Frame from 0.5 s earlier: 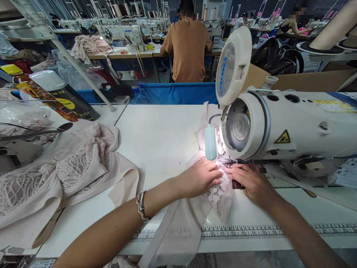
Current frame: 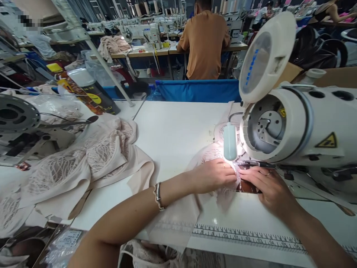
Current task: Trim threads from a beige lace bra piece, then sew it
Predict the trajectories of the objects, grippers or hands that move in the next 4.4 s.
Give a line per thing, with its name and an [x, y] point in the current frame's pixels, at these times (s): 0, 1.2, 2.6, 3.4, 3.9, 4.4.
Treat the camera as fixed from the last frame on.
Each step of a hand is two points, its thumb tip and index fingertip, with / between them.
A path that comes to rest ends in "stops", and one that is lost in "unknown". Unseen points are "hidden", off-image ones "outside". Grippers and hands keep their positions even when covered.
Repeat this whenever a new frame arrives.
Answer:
left hand: [230, 176]/[229, 182] [228, 176]/[228, 183] [232, 180]/[228, 172] [229, 180]/[240, 179] [229, 181]/[237, 179] [226, 176]/[235, 173]
right hand: [259, 180]/[238, 175] [261, 180]/[237, 177] [253, 177]/[236, 173] [260, 178]/[242, 176] [266, 183]/[241, 173] [262, 183]/[238, 167]

